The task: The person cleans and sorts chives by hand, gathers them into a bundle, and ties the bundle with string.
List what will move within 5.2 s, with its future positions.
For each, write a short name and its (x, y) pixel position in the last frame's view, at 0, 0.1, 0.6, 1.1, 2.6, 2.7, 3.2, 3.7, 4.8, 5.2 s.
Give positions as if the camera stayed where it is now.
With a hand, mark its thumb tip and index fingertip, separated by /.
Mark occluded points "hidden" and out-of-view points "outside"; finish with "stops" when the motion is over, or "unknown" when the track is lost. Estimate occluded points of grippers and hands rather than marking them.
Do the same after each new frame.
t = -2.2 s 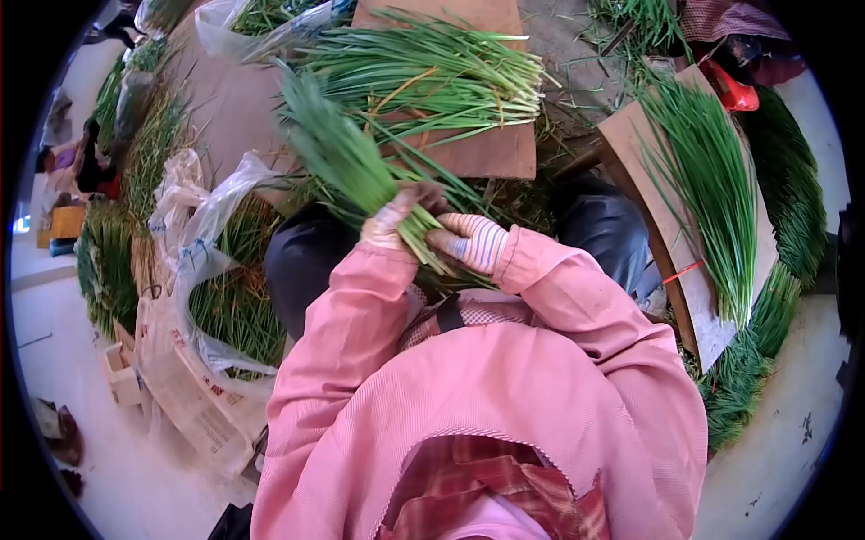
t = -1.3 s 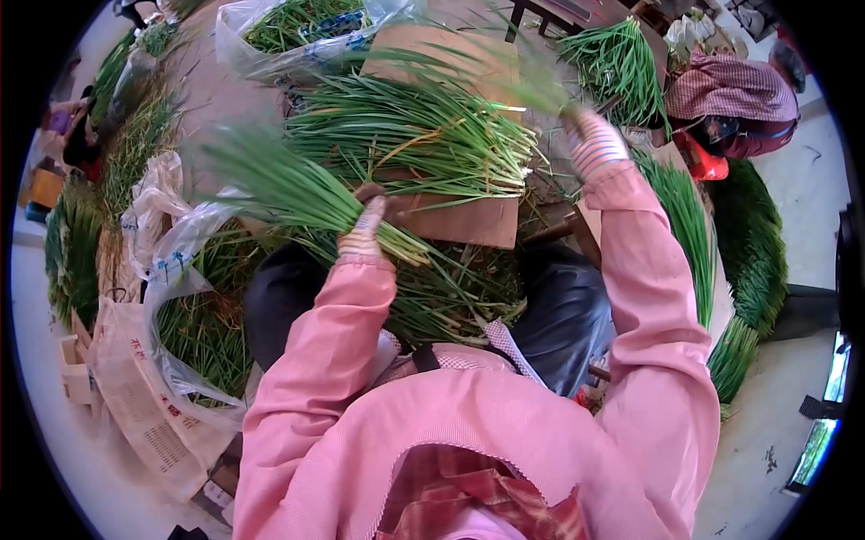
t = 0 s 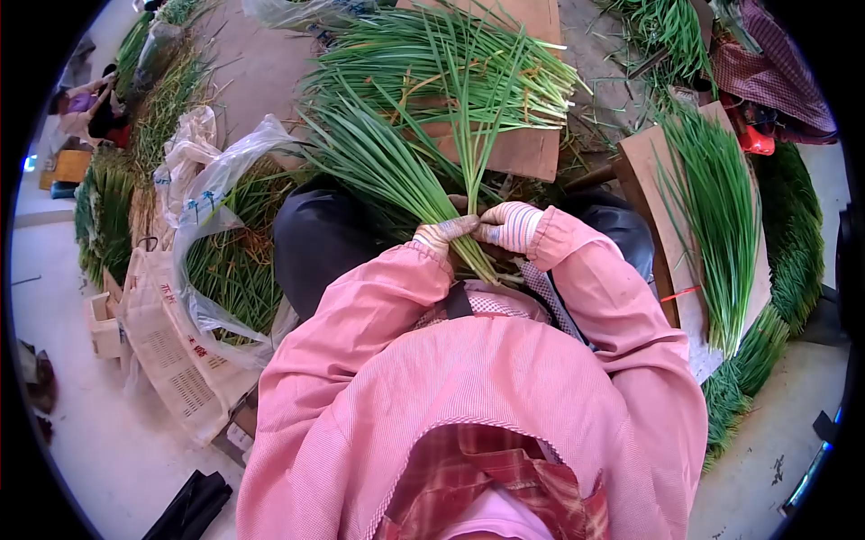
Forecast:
bunch of green chives: (395, 175) (390, 173) (375, 169) (367, 186) (387, 154) (359, 162) (397, 116) (355, 52) (303, 141) (312, 157)
few chive stalks: (473, 142) (462, 142) (446, 142) (424, 124) hidden hidden hidden hidden hidden hidden
left hand: (474, 217)/(470, 201) (469, 216)/(463, 203) (460, 222)/(445, 206) (430, 205)/(427, 195) (447, 191)/(440, 174) (403, 173)/(405, 171) (451, 142)/(444, 134) (416, 93)/(407, 82) (360, 138)/(360, 147) (380, 159)/(381, 155)
right hand: (471, 236)/(475, 239) (481, 223)/(486, 223) (456, 132)/(461, 128) (653, 75)/(658, 81) (458, 233)/(458, 220) (487, 210)/(479, 191) (526, 127)/(534, 108) (530, 101)/(531, 69) (532, 117)/(535, 103) (537, 125)/(542, 123)

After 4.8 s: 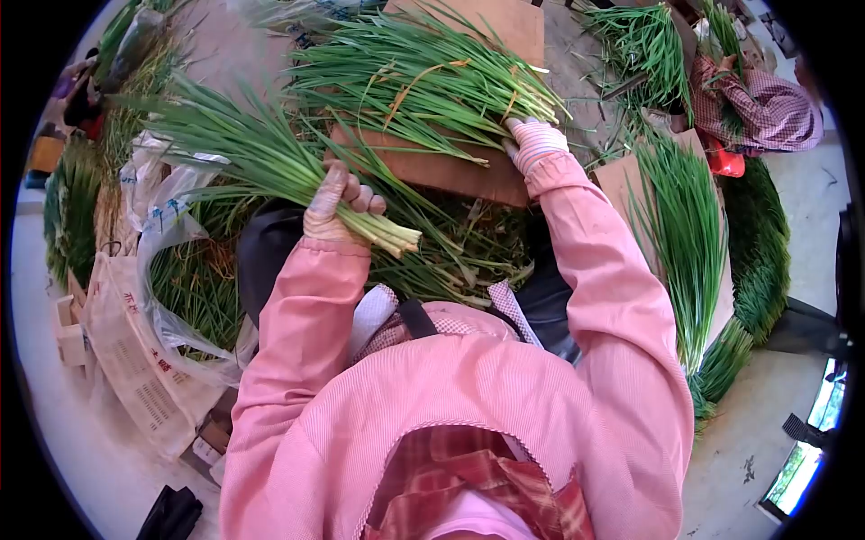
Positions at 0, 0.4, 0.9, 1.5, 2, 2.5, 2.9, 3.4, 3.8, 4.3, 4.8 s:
bunch of green chives: (277, 162) (284, 178) (376, 193) (365, 190) (383, 173) (365, 180) (205, 170) (326, 190) (322, 189) (344, 183) (350, 189)
left hand: (337, 163)/(336, 172) (356, 186)/(356, 180) (424, 208)/(426, 210) (413, 208)/(413, 202) (435, 200)/(430, 196) (408, 218)/(407, 207) (284, 158)/(258, 128) (381, 213)/(374, 196) (382, 214)/(370, 195) (405, 223)/(399, 207) (400, 216)/(398, 212)
right hand: (509, 142)/(513, 127) (515, 153)/(520, 149) (457, 269)/(453, 231) (447, 211)/(448, 207) (452, 248)/(449, 236) (442, 247)/(438, 236) (468, 176)/(473, 160) (475, 179)/(474, 175) (454, 190)/(464, 170) (431, 230)/(429, 232) (427, 258)/(426, 251)

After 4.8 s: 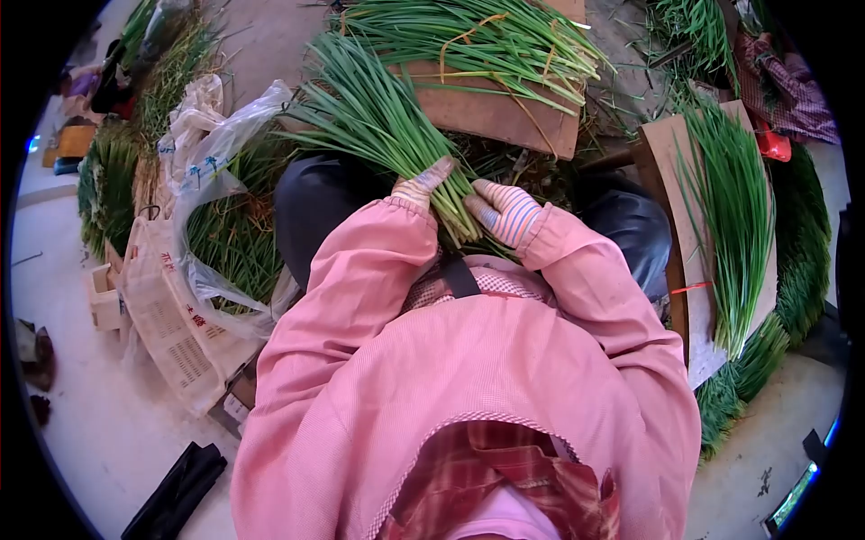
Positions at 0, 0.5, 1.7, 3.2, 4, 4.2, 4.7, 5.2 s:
bunch of green chives: (389, 132) (302, 116) (457, 21) (476, 55) (585, 199) (611, 244) (610, 286) (607, 292)
left hand: (441, 159)/(440, 157) (391, 138)/(363, 113) (501, 59)/(492, 24) (568, 129)/(560, 116) (581, 139)/(586, 152) (539, 104)/(551, 105) (555, 149)/(557, 136) (629, 209)/(624, 200)
right hand: (468, 202)/(468, 197) (466, 199)/(477, 195) outside (565, 128)/(525, 125) (622, 343)/(633, 310) (631, 373)/(643, 350) (654, 369)/(648, 364) (642, 374)/(648, 357)

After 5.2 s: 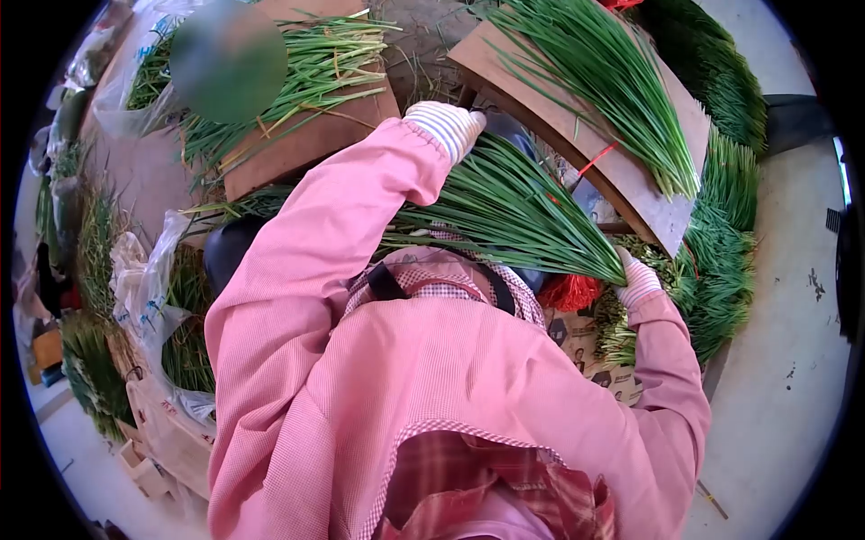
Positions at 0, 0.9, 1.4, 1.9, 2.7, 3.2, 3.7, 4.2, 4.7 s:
bunch of green chives: (527, 216) (716, 50) (636, 84) hidden hidden hidden hidden hidden hidden
left hand: (468, 131)/(464, 127) (373, 208)/(374, 193) (416, 179)/(408, 175) (443, 199)/(436, 192) (364, 233)/(346, 209) (359, 225)/(346, 211) (355, 212)/(345, 195) (341, 183)/(343, 165) (331, 176)/(331, 160)
right hand: (611, 268)/(607, 249) (736, 142)/(750, 108) (687, 175)/(702, 144) (664, 163)/(690, 134) (488, 62)/(483, 48) (476, 59)/(474, 45) (408, 33)/(403, 31) (331, 93)/(336, 80) (339, 58)/(342, 61)

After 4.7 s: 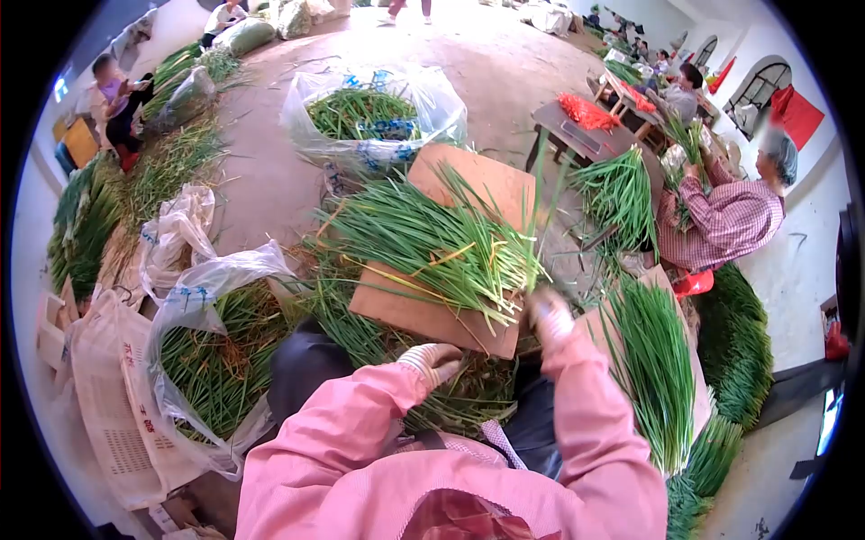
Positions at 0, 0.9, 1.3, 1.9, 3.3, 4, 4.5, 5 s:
single thin chive stalk: (538, 223) (445, 321) (420, 326) (398, 322) (407, 319) (416, 301) (139, 398) (417, 291)
left hand: (460, 370)/(462, 355) (453, 379)/(450, 368) (451, 372)/(448, 365) (432, 360)/(438, 355) (421, 332)/(425, 328) (435, 332)/(441, 325) (135, 377)/(133, 368) (461, 347)/(468, 339)
right hand: (525, 297)/(522, 297) (457, 390)/(456, 387) (452, 386)/(447, 385) (439, 385)/(441, 384) (466, 362)/(468, 359) (499, 304)/(508, 288) (503, 364)/(504, 351) (450, 389)/(448, 364)

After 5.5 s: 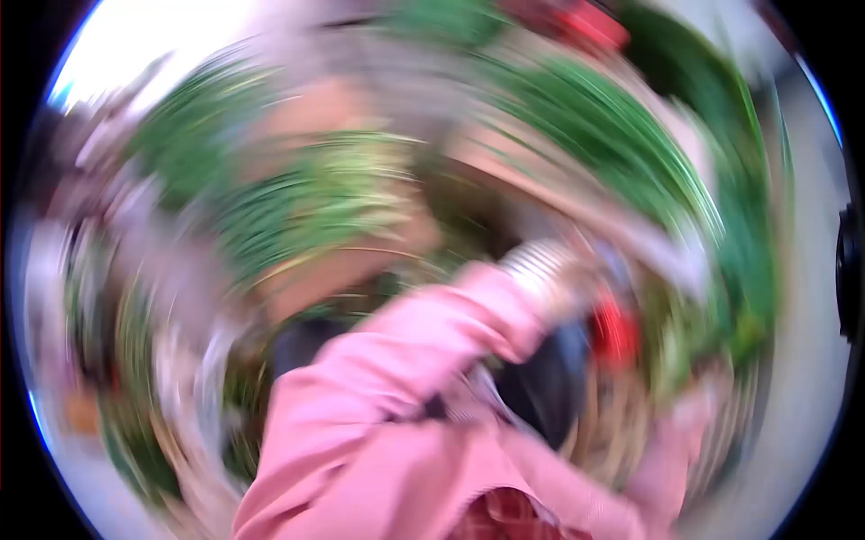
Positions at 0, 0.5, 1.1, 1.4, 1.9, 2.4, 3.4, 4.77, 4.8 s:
single thin chive stalk: (513, 493) outside hidden hidden hidden hidden hidden hidden hidden
left hand: (592, 303)/(599, 277) (593, 367)/(599, 350) (599, 394)/(604, 379) (543, 403)/(555, 391) (504, 353)/(511, 338) (498, 376)/(506, 361) (418, 338)/(403, 308) (383, 322)/(394, 318) (384, 316)/(398, 313)
right hand: (701, 333)/(691, 323) outside (612, 522)/(611, 518) (621, 338)/(624, 329) (623, 296)/(629, 287) (697, 404)/(709, 389) (435, 273)/(432, 262) (398, 303)/(397, 309) (400, 308)/(399, 312)

